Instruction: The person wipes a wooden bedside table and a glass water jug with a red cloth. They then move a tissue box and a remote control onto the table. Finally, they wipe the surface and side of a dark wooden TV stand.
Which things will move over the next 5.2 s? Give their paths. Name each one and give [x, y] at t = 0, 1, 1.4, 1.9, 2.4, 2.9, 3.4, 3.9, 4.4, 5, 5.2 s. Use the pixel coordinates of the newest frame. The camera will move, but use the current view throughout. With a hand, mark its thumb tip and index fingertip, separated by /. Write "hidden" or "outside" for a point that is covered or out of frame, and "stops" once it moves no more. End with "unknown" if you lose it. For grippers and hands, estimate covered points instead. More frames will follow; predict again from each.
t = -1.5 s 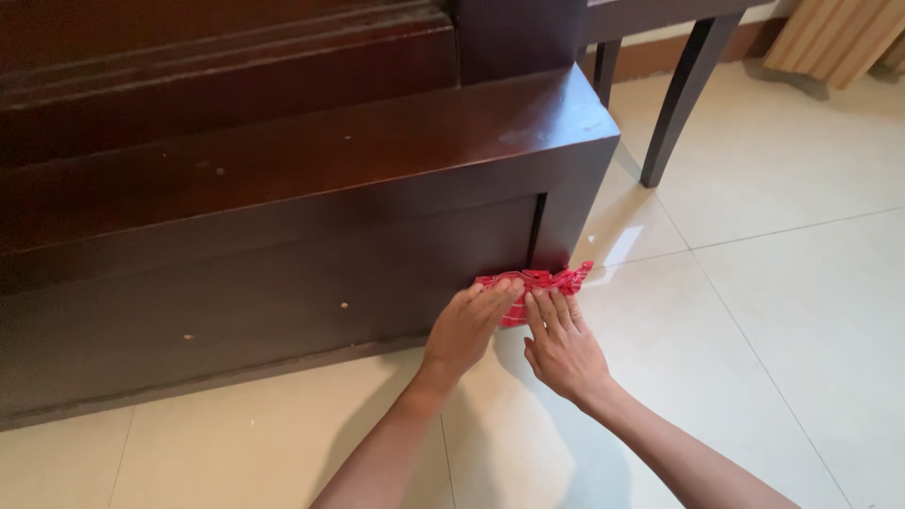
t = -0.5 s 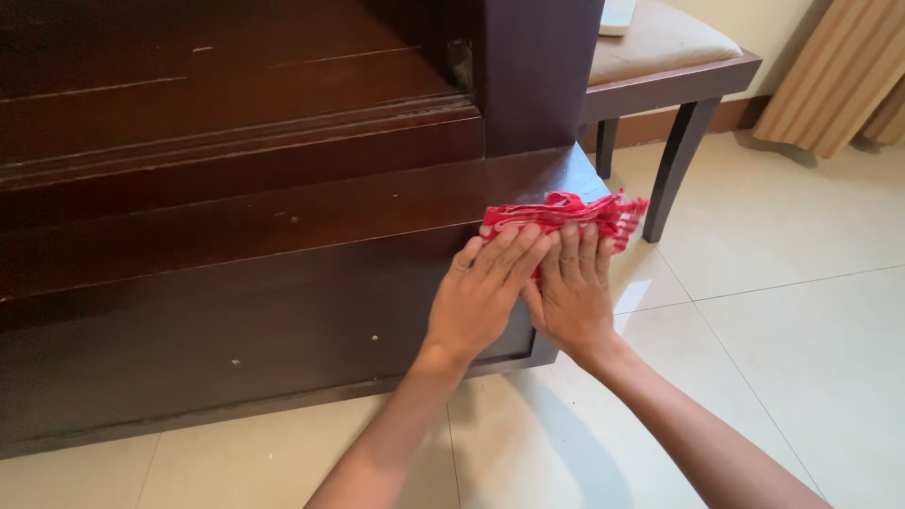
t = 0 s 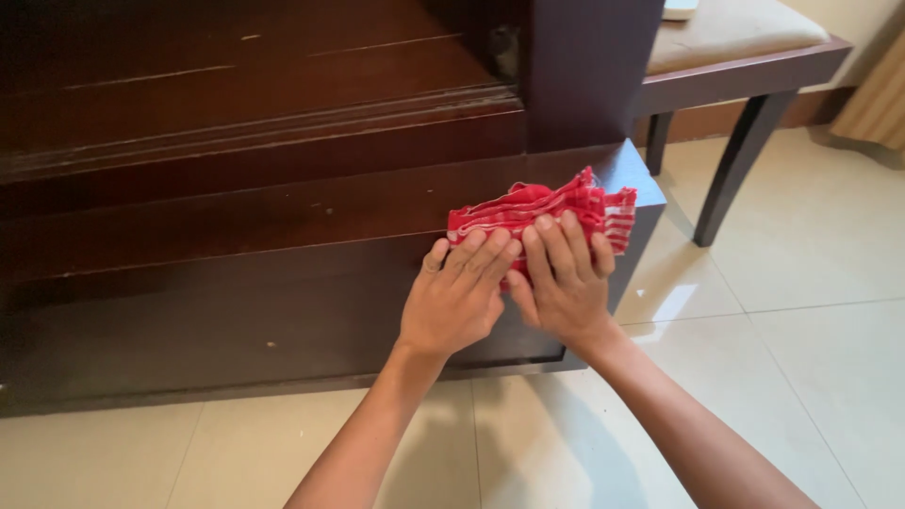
red striped cloth: [539, 225] [527, 217] [526, 216] [532, 220] [531, 202] [574, 188] [576, 199] [487, 249] [432, 260] [483, 264] [497, 269]
left hand: [490, 276]/[510, 233] [517, 278]/[501, 218] [520, 279]/[495, 216] [519, 290]/[504, 220] [520, 284]/[500, 211] [563, 276]/[544, 202] [558, 282]/[545, 206] [474, 326]/[455, 257] [426, 324]/[408, 260] [465, 324]/[463, 267] [475, 324]/[477, 270]
right hand: [514, 272]/[531, 228] [502, 249]/[515, 209] [499, 251]/[510, 209] [499, 258]/[520, 216] [506, 254]/[523, 203] [559, 251]/[587, 193] [540, 254]/[572, 197] [457, 298]/[480, 248] [416, 302]/[424, 260] [462, 305]/[477, 264] [476, 310]/[490, 267]

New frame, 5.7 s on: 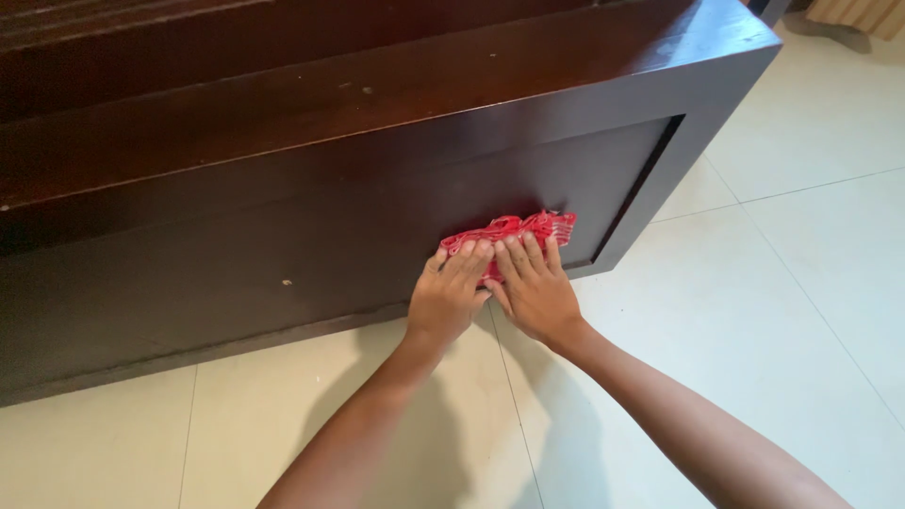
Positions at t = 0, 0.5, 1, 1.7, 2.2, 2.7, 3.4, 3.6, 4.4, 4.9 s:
red striped cloth: [506, 242] [513, 271] [519, 267] [518, 224] [480, 207] [467, 210] [454, 212] [455, 210] [448, 130] [494, 120]
left hand: [486, 294]/[488, 248] [489, 318]/[500, 272] [479, 303]/[502, 268] [481, 271]/[497, 227] [450, 260]/[455, 209] [423, 242]/[437, 194] [425, 210]/[435, 162] [426, 213]/[434, 168] [429, 155]/[431, 91] [478, 161]/[481, 99]
right hand: [491, 283]/[502, 244] [506, 315]/[513, 271] [509, 309]/[517, 267] [490, 268]/[509, 222] [458, 255]/[472, 205] [460, 242]/[462, 200] [471, 194]/[463, 174] [474, 193]/[469, 182] [460, 104]/[454, 61] [491, 153]/[499, 103]

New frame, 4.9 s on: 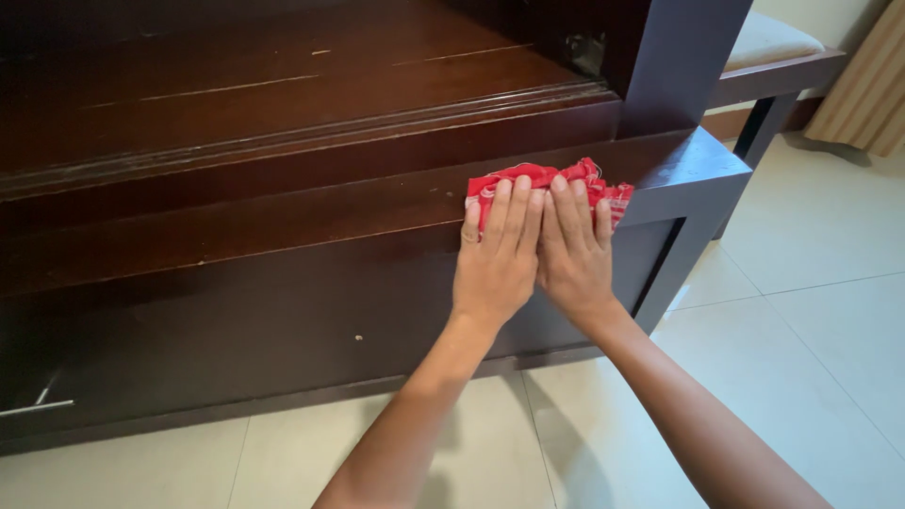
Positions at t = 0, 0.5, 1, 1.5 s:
red striped cloth: [544, 205] [573, 196] [506, 217] [449, 260]
left hand: [531, 238]/[534, 190] [563, 230]/[564, 178] [488, 249]/[491, 203] [427, 295]/[429, 255]
right hand: [541, 231]/[548, 192] [572, 223]/[578, 177] [495, 247]/[504, 202] [432, 296]/[440, 251]

